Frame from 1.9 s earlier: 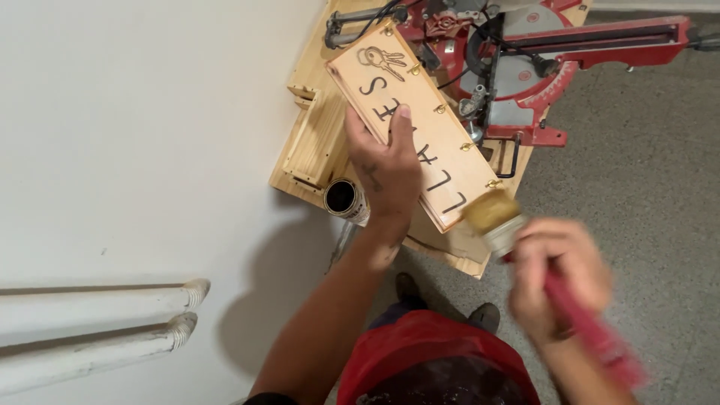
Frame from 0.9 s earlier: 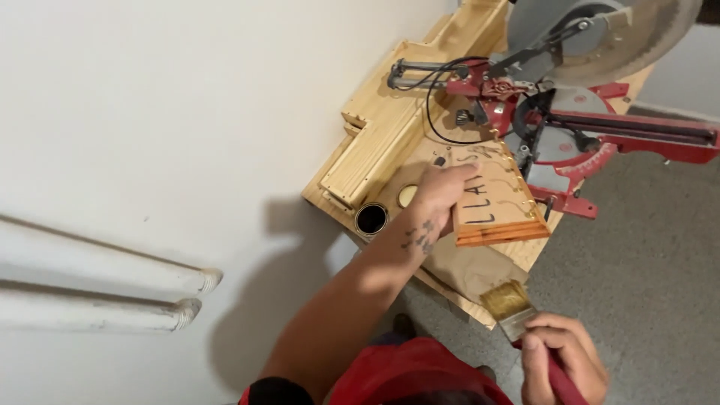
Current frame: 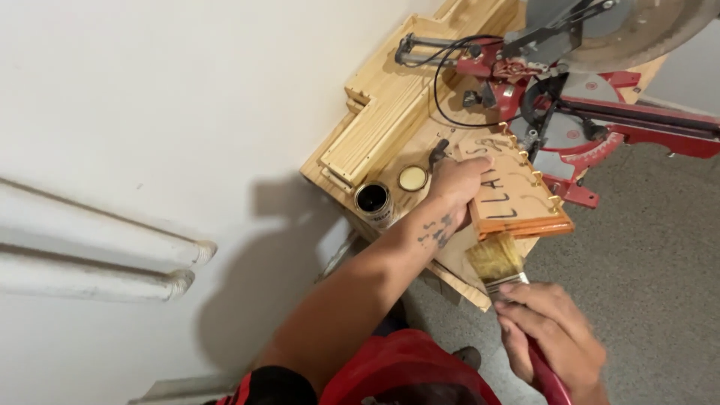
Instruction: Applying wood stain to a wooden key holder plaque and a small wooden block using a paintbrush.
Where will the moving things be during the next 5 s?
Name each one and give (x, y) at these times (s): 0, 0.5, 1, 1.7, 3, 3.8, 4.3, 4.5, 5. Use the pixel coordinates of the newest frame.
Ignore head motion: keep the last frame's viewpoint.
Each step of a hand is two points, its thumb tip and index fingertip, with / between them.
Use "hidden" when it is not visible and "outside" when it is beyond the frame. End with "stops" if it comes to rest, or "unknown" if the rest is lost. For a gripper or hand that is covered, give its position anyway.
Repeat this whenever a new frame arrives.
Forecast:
wooden LLAVES key holder plaque: (510, 182) (506, 181) (501, 170) (480, 170) (519, 187) (441, 240) (397, 245) (375, 246) (313, 250)
red-handled paintbrush: (524, 326) (533, 327) (565, 316) (585, 340) (565, 339) (460, 306) (430, 293) (405, 286) (365, 275)
left hand: (494, 158)/(490, 169) (484, 149)/(472, 172) (483, 140)/(473, 159) (480, 139)/(484, 142) (496, 201)/(493, 177) (436, 224)/(424, 223) (356, 238)/(341, 235) (305, 237)/(289, 212) (281, 240)/(274, 214)
right hand: (501, 316)/(496, 308) (520, 312)/(511, 307) (544, 303)/(537, 298) (582, 323)/(574, 321) (548, 324)/(549, 336) (423, 290)/(450, 288) (419, 280)/(414, 281) (387, 270)/(391, 278) (355, 269)/(351, 254)

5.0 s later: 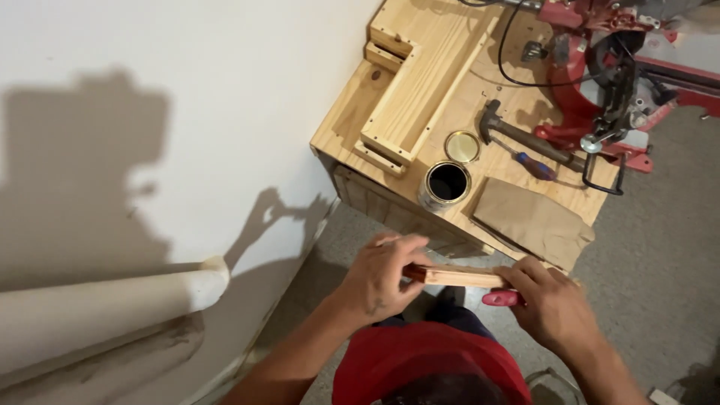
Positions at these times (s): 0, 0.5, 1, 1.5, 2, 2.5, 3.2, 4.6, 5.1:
wooden LLAVES key holder plaque: (467, 278) (415, 251) (405, 256) (411, 259) (421, 261) (432, 259) (509, 242) (559, 219) (562, 222)
red-handled paintbrush: (534, 297) (511, 172) (462, 169) (469, 171) (491, 172) (493, 177) (573, 187) (614, 261) (598, 270)
left hand: (427, 274)/(425, 243) (391, 274)/(393, 259) (389, 283)/(386, 283) (399, 286)/(389, 290) (409, 283)/(402, 290) (414, 284)/(410, 293) (477, 261)/(477, 278) (524, 230)/(532, 225) (526, 230)/(534, 226)
right hand: (507, 287)/(499, 271) (496, 170)/(499, 171) (454, 174)/(459, 170) (462, 173)/(466, 172) (479, 170)/(484, 173) (498, 174)/(504, 176) (579, 182)/(582, 186) (609, 252)/(602, 258) (586, 258)/(584, 264)

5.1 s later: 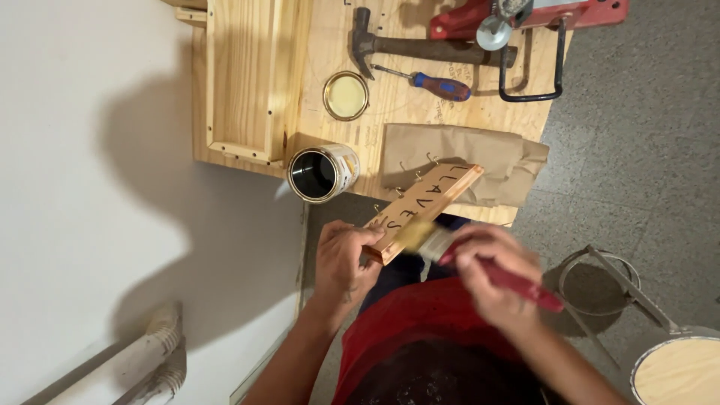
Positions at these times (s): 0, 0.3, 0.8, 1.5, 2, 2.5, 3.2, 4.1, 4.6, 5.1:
red-handled paintbrush: (475, 263) (522, 215) (522, 220) (495, 249) (534, 215) (518, 226) (543, 204) (553, 203) (502, 247) (554, 208)
left hand: (378, 237)/(376, 238) (377, 237)/(379, 239) (374, 238)/(380, 241) (377, 236)/(373, 242) (375, 239)/(375, 245) (372, 236)/(370, 242) (382, 241)/(376, 248) (387, 248)/(379, 254) (383, 246)/(375, 245) (368, 236)/(369, 234)
right hand: (458, 251)/(460, 256) (501, 202)/(502, 214) (500, 204)/(501, 221) (475, 232)/(476, 243) (520, 196)/(513, 209) (498, 204)/(497, 217) (524, 190)/(521, 205) (539, 183)/(533, 202) (486, 230)/(482, 243) (547, 189)/(540, 205)

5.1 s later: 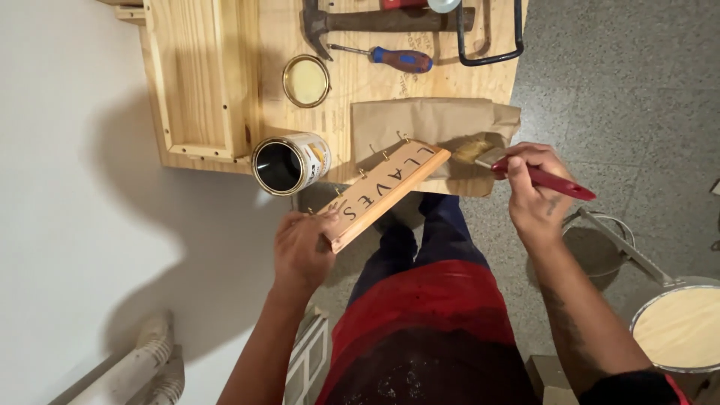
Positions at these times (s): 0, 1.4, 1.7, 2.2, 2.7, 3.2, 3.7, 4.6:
wooden LLAVES key holder plaque: (381, 192) (396, 192) (396, 197) (400, 199) (402, 195) (402, 180) (400, 175) (400, 168)
red-handled paintbrush: (522, 171) (469, 226) (469, 227) (472, 240) (480, 240) (474, 247) (473, 217) (459, 229)
left hand: (337, 222)/(336, 221) (364, 216)/(360, 219) (371, 220)/(367, 223) (374, 226)/(370, 225) (374, 222)/(369, 221) (372, 208)/(359, 210) (357, 195)/(346, 201) (360, 190)/(348, 192)
right hand: (513, 152)/(508, 170) (440, 216)/(443, 234) (440, 215)/(444, 231) (445, 222)/(445, 237) (457, 227)/(456, 237) (455, 222)/(452, 231) (449, 205)/(449, 212) (431, 211)/(431, 217)

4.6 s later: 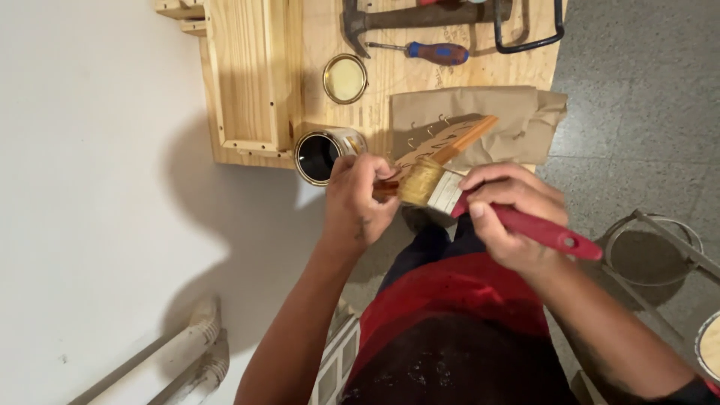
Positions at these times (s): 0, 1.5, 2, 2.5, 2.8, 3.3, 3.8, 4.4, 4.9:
wooden LLAVES key holder plaque: (436, 154) (422, 186) (470, 170) (452, 151) (441, 145) (433, 156) (393, 157) (385, 195) (381, 200)
red-handled paintbrush: (495, 211) (607, 158) (625, 140) (629, 162) (618, 217) (536, 244) (562, 234) (425, 142) (301, 155)
left hand: (397, 176)/(386, 176) (404, 217)/(399, 223) (447, 197)/(438, 211) (403, 180)/(405, 173) (386, 140)/(346, 118) (366, 146)/(331, 128) (351, 150)/(307, 142) (353, 222)/(329, 235) (358, 229)/(346, 232)
right hand: (467, 194)/(467, 200) (595, 137)/(597, 146) (605, 110)/(593, 146) (616, 135)/(594, 169) (606, 186)/(585, 216) (532, 231)/(525, 236) (534, 225)/(544, 207) (409, 147)/(405, 136) (297, 159)/(294, 155)

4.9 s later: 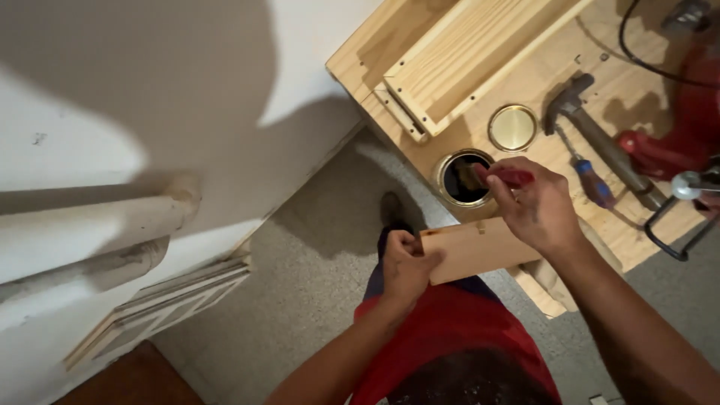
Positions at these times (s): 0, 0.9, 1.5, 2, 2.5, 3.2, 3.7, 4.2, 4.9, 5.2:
wooden LLAVES key holder plaque: (481, 249) (476, 248) (483, 252) (504, 257) (510, 255) (505, 255) (509, 256) (506, 256) (512, 256) (521, 256)
red-handled paintbrush: (497, 177) (502, 179) (567, 198) (679, 294) (547, 322) (540, 308) (605, 275) (586, 253) (586, 246) (604, 277)
left hand: (440, 254)/(413, 240) (435, 254)/(416, 239) (439, 261)/(430, 251) (459, 263)/(450, 252) (472, 258)/(456, 246) (472, 260)/(455, 249) (472, 260)/(457, 249) (468, 251)/(455, 239) (472, 249)/(461, 232) (478, 250)/(470, 234)
right hand: (489, 175)/(489, 170) (496, 182)/(497, 177) (584, 194)/(571, 205) (679, 291)/(677, 295) (550, 344)/(530, 315) (526, 309)/(524, 300) (606, 266)/(604, 261) (586, 249)/(586, 243) (587, 247)/(587, 241) (601, 253)/(589, 268)

